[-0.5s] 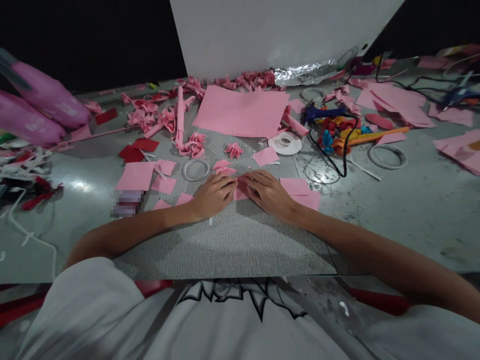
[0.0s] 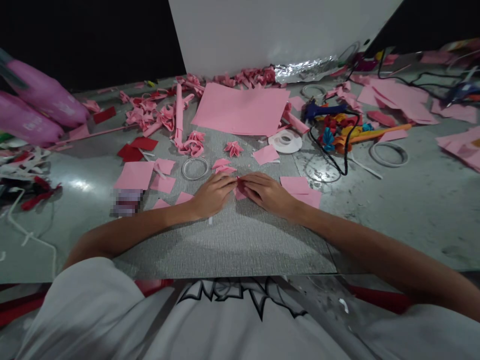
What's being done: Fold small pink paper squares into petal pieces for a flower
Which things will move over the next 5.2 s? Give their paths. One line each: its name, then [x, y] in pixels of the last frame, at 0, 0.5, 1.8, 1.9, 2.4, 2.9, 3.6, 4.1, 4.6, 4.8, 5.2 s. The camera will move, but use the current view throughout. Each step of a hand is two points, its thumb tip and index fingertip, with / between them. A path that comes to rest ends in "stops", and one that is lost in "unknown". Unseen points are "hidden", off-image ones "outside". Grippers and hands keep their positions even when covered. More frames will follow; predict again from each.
right hand: [241, 189]/[233, 191] [243, 188]/[233, 190] [247, 192]/[242, 192] [246, 191]/[239, 190] [246, 191]/[239, 192] [246, 186]/[239, 184] [244, 183]/[238, 180] [239, 185]/[235, 188] [243, 181]/[238, 179] [244, 180]/[238, 178] [241, 183]/[232, 184]

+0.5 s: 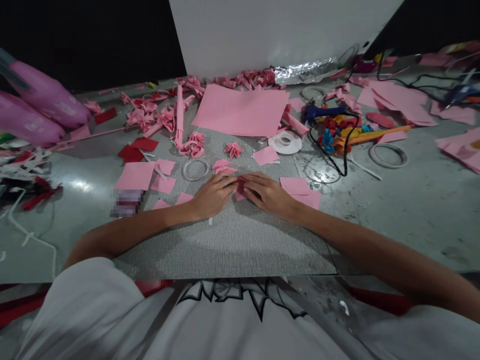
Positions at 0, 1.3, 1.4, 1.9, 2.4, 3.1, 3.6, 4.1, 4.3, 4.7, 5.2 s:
right hand: [243, 189]/[233, 190] [247, 192]/[242, 193] [246, 191]/[239, 191] [246, 192]/[239, 193] [246, 187]/[239, 185] [243, 184]/[238, 181] [239, 185]/[235, 189] [243, 182]/[238, 180] [244, 181]/[238, 179] [241, 184]/[232, 185] [242, 182]/[235, 187]

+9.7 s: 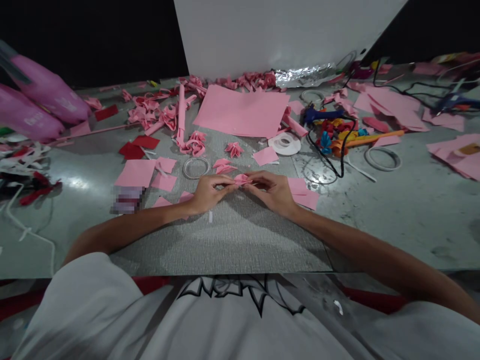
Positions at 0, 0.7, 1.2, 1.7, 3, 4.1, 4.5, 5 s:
small pink paper square: [241, 180] [239, 185] stops
right hand: [243, 185]/[241, 184] [242, 186]/[240, 188] [240, 190]/[238, 194] [241, 187]/[237, 192] [244, 185]/[243, 185] [244, 187]/[239, 194] [244, 187]/[240, 192] [244, 186]/[243, 191]

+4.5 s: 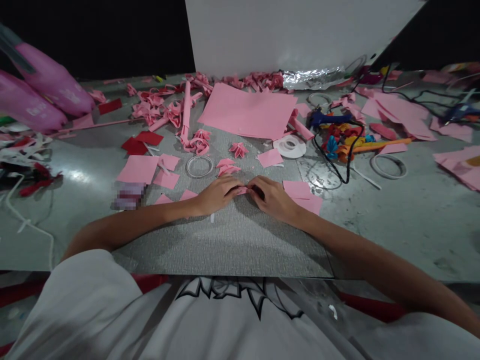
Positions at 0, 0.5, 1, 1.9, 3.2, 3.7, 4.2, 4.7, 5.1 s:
small pink paper square: [241, 190] [243, 189] [247, 189] [246, 192] [244, 188] [249, 183] [262, 185] [238, 176] [244, 174]
left hand: [243, 190]/[247, 191] [240, 190]/[247, 186] [240, 191]/[242, 196] [242, 192]/[245, 194] [245, 192]/[240, 195] [233, 176]/[232, 170] [228, 173]/[225, 171] [237, 178]/[233, 170] [232, 171]/[229, 171]
right hand: [247, 188]/[242, 193] [247, 188]/[245, 192] [249, 188]/[246, 192] [245, 190]/[246, 192] [245, 186]/[248, 199] [247, 182]/[249, 192] [254, 185]/[258, 182] [238, 174]/[236, 178] [247, 175]/[244, 179]

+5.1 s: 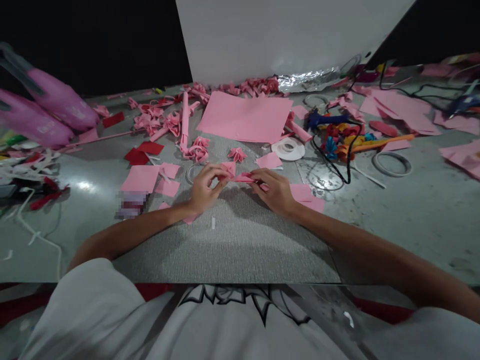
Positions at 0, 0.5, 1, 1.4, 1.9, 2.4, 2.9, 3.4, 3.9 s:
bunch of folded pink paper petals: [228, 171] [237, 180] [240, 184] [241, 182] [231, 171] [236, 176] [235, 172] [238, 183] [239, 181]
left hand: [230, 176]/[228, 176] [231, 183]/[233, 185] [239, 196]/[241, 187] [235, 186]/[239, 186] [225, 175]/[229, 173] [231, 177]/[232, 176] [220, 168]/[224, 171] [233, 181]/[233, 182] [229, 179]/[231, 180]
right hand: [246, 180]/[244, 183] [247, 184]/[243, 188] [246, 183]/[245, 182] [240, 190]/[243, 182] [244, 182]/[246, 181] [243, 182]/[245, 176] [246, 179]/[248, 181] [243, 190]/[243, 184] [243, 185]/[244, 190]

